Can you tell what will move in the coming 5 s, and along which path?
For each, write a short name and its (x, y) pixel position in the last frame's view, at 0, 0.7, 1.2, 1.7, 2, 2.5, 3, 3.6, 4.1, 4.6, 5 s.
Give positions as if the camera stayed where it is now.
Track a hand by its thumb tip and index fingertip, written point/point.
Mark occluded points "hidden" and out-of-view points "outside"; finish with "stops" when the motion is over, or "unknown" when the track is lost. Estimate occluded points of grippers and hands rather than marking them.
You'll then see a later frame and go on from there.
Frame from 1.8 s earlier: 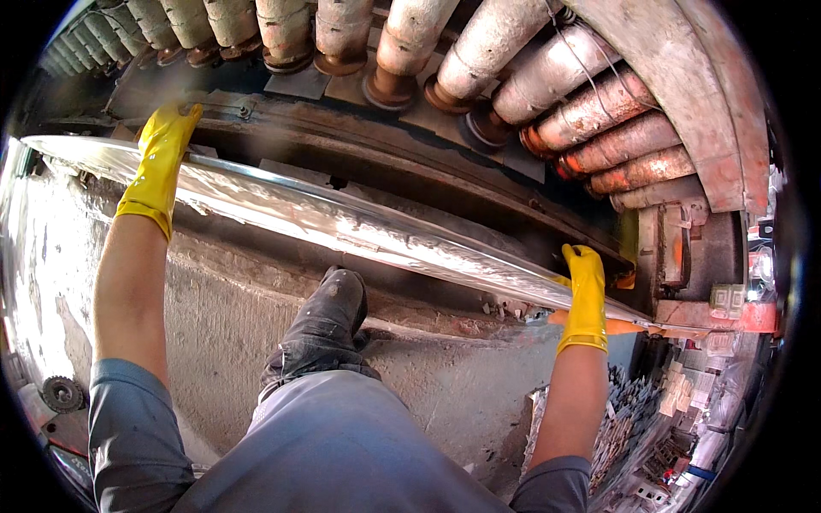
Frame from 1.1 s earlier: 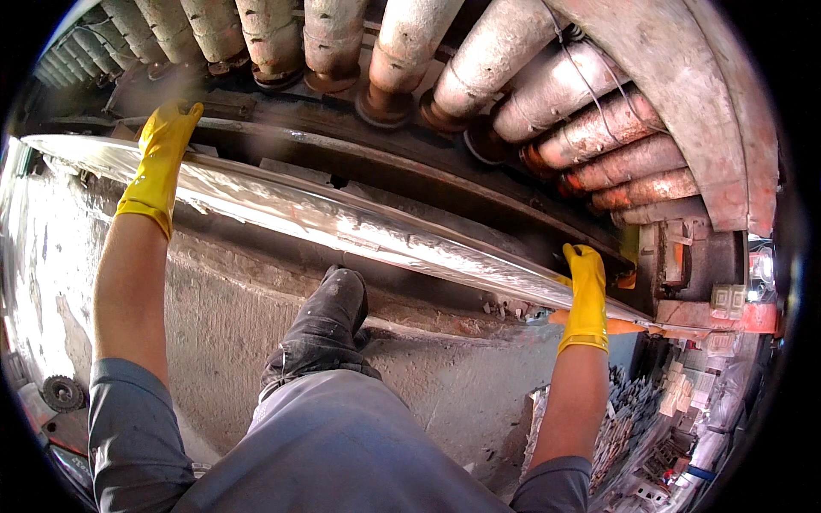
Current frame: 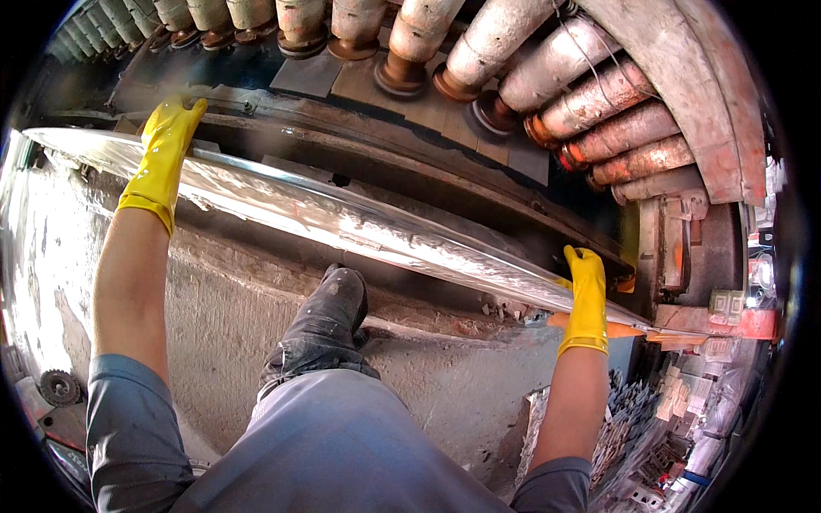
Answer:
left hand: (202, 101)/(187, 97) (197, 113)/(181, 109) (191, 128)/(171, 121) (185, 136)/(166, 129) (185, 137)/(169, 128) (184, 132)/(167, 124) (192, 114)/(178, 111) (196, 106)/(184, 104) (201, 92)/(180, 89) (186, 83)/(168, 84) (166, 96)/(150, 100)
right hand: (567, 246)/(570, 252) (566, 255)/(568, 260) (564, 267)/(567, 273) (561, 273)/(563, 279) (562, 276)/(567, 279) (561, 270)/(565, 275) (566, 257)/(570, 263) (567, 249)/(573, 254) (568, 238)/(574, 243) (567, 225)/(575, 230) (567, 240)/(571, 246)

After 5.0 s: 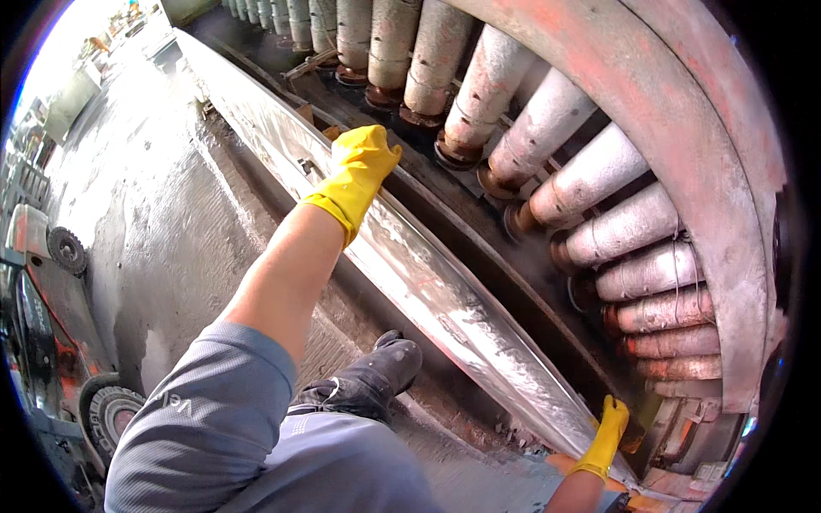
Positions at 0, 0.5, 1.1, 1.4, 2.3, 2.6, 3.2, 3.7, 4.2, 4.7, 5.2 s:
flat brown abrasive disc: hidden hidden (683, 425) (683, 425) (674, 440) (608, 427) (540, 343) (541, 324) (401, 179) (398, 175) (382, 167)
left hand: (404, 150)/(382, 138) (401, 158)/(382, 150) (355, 161)/(350, 146) (442, 276)/(452, 251) (558, 397)/(555, 374) (547, 414)/(553, 392) (178, 466)/(176, 462) (211, 352)/(210, 348) (211, 110)/(214, 93) (250, 97)/(259, 94) (260, 92)/(267, 86)
right hand: (610, 398)/(609, 403) (581, 395)/(582, 406) (567, 386)/(566, 392) (604, 420)/(625, 407) (671, 441)/(673, 442) (606, 429)/(606, 421) (539, 342)/(549, 334) (538, 319)/(536, 335) (413, 209)/(429, 219) (407, 197)/(427, 205) (402, 192)/(413, 199)

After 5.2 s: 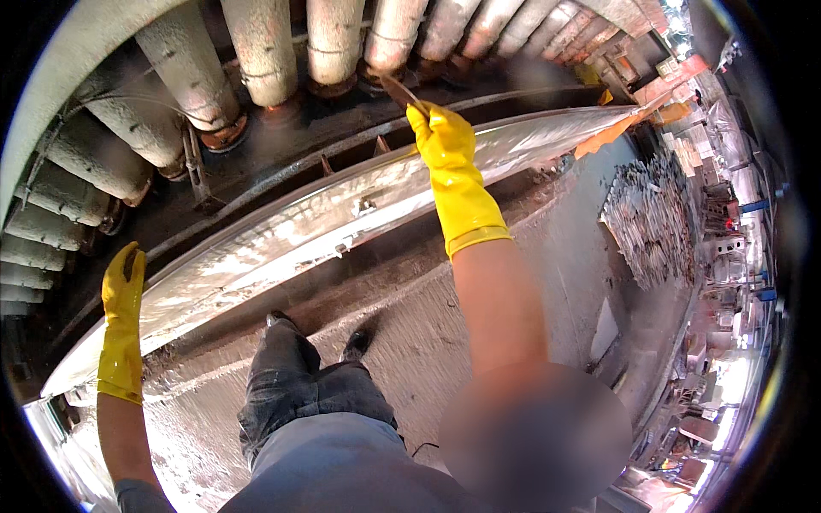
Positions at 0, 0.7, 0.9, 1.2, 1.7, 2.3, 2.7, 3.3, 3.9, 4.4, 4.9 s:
flat brown abrasive disc: (403, 96) (399, 102) (395, 103) (370, 110) (247, 80) (246, 100) (241, 89) (250, 128) (452, 116) (582, 207) (619, 273)
round black bristle brush disc: hidden hidden hidden hidden (224, 111) (224, 113) (229, 99) (219, 157) (124, 197) (451, 169) (556, 144)
left hand: (138, 257)/(131, 246) (148, 277)/(148, 264) (159, 292)/(159, 271) (145, 210)/(154, 208) (178, 150)/(208, 150) (208, 149)/(198, 124) (218, 147)/(207, 119) (199, 165)/(216, 174) (101, 209)/(101, 204) (345, 181)/(380, 138) (502, 152)/(530, 127)
right hand: (408, 108)/(414, 105) (422, 112)/(430, 108) (408, 116)/(428, 116) (390, 120)/(403, 117) (246, 125)/(249, 133) (240, 140)/(243, 142) (227, 132)/(232, 138) (234, 170)/(238, 178) (386, 137)/(397, 131) (541, 211)/(527, 196) (625, 285)/(619, 280)

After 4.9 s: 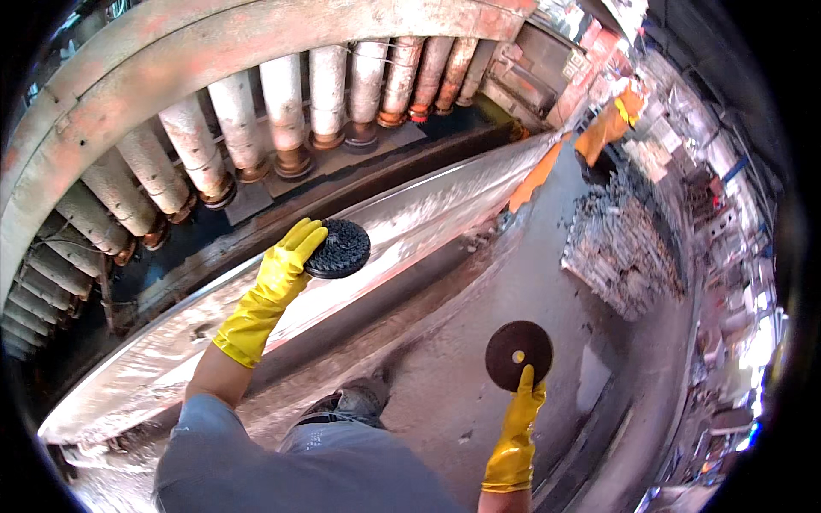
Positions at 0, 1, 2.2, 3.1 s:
flat brown abrasive disc: (518, 357) (534, 79) (594, 134) hidden
round black bristle brush disc: (336, 249) (458, 124) (482, 275) outside
left hand: (311, 264)/(325, 231) (419, 171)/(415, 138) (465, 294)/(465, 262) outside
right hand: (530, 369)/(530, 360) (533, 90)/(531, 83) (462, 249)/(443, 246) (287, 246)/(288, 234)

